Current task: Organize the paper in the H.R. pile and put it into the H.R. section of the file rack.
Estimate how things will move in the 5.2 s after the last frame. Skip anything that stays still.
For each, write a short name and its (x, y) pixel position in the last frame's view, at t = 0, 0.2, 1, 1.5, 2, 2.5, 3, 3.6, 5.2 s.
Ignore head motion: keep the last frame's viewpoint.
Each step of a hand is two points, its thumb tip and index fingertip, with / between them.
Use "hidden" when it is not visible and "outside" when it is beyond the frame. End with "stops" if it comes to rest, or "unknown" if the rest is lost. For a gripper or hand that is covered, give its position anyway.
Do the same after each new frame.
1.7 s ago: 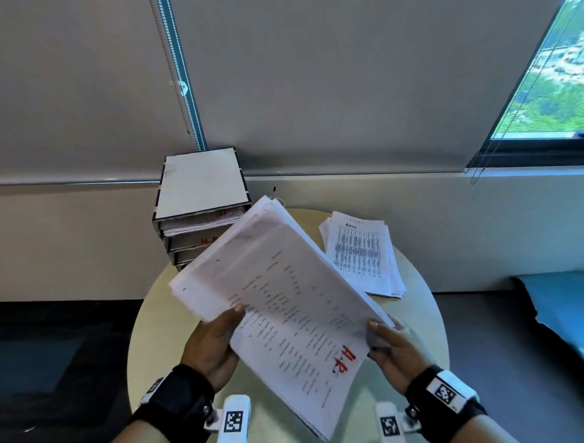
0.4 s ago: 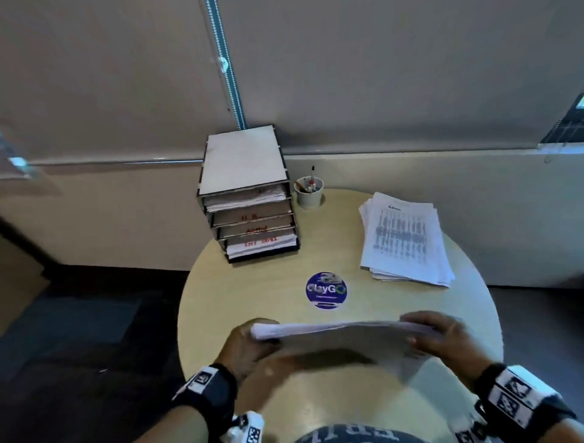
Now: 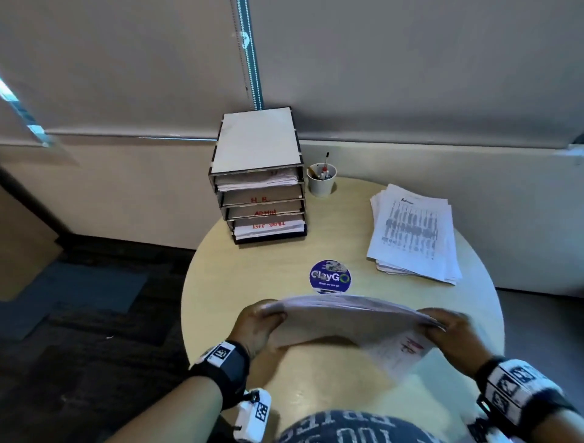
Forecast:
paper stack marked H.R. in red: (351, 324) (353, 319) (345, 318) (360, 322) (378, 239) (370, 289) (340, 241) (348, 321) (299, 249)
left hand: (284, 318)/(289, 311) (280, 315)/(286, 310) (300, 301)/(305, 298) (283, 296)/(259, 286) (363, 267)/(348, 254) (357, 294)/(342, 287) (339, 259)/(331, 236) (306, 319)/(302, 318) (243, 220)/(245, 212)
right hand: (426, 334)/(411, 317) (432, 323)/(419, 312) (410, 309)/(405, 302) (411, 301)/(421, 299) (413, 263)/(415, 252) (399, 298)/(407, 284) (407, 309)/(411, 299) (395, 326)/(391, 314) (319, 270)/(323, 255)

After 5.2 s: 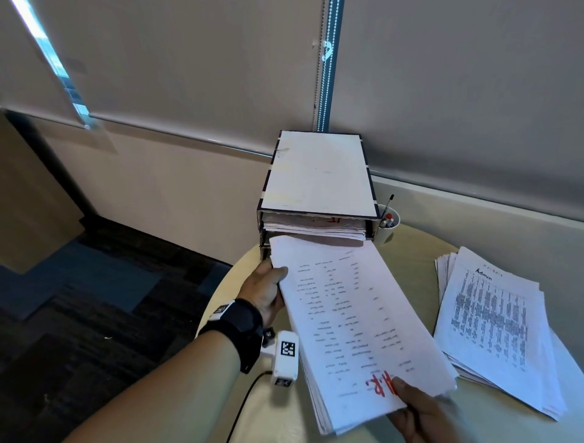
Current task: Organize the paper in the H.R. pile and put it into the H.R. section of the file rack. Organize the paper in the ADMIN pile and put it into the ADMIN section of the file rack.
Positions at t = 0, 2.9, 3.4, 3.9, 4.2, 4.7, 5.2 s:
paper stack marked H.R. in red: (351, 324) (312, 242) stops
paper stack marked Admin with printed table: (497, 324) (497, 324) (484, 316) (432, 408) (417, 431) outside outside
right hand: (388, 382)/(389, 351) (554, 386)/outside (512, 361)/(525, 365) outside outside outside outside

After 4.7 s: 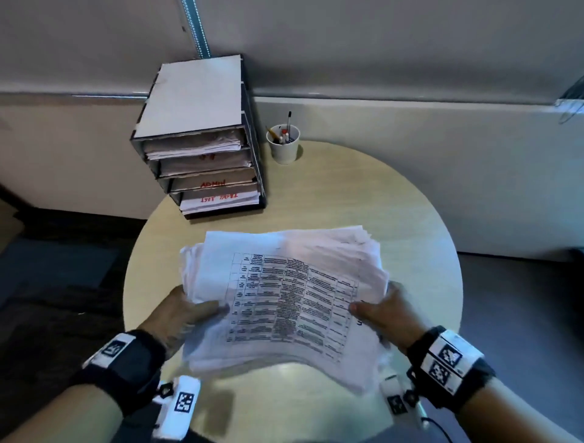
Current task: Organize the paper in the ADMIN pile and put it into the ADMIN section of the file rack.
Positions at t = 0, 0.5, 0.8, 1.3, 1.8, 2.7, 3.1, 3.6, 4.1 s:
paper stack marked Admin with printed table: (287, 301) (281, 314) (284, 300) (295, 318) (299, 327) (294, 211) (281, 308) (280, 296) (274, 247)
left hand: (235, 308)/(229, 299) (229, 335)/(220, 295) (222, 319)/(217, 288) (218, 330)/(224, 301) (225, 331)/(236, 302) (246, 238)/(241, 223) (253, 307)/(247, 277) (243, 276)/(247, 275) (206, 259)/(228, 245)
right hand: (350, 306)/(354, 299) (348, 340)/(352, 319) (355, 317)/(354, 305) (377, 329)/(379, 313) (377, 335)/(377, 322) (324, 246)/(327, 233) (312, 311)/(319, 292) (322, 314)/(322, 303) (343, 278)/(340, 258)

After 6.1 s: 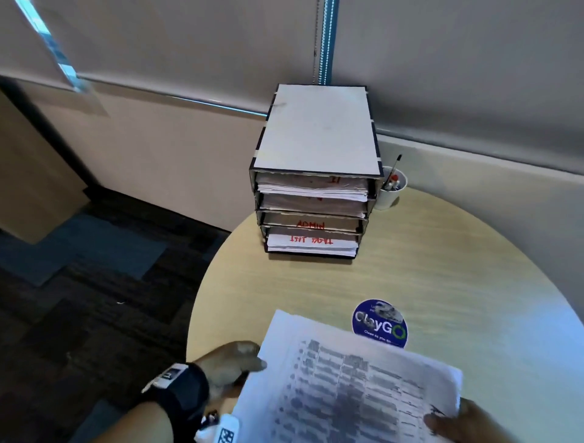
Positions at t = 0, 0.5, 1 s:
paper stack marked Admin with printed table: hidden (346, 304) (328, 270)

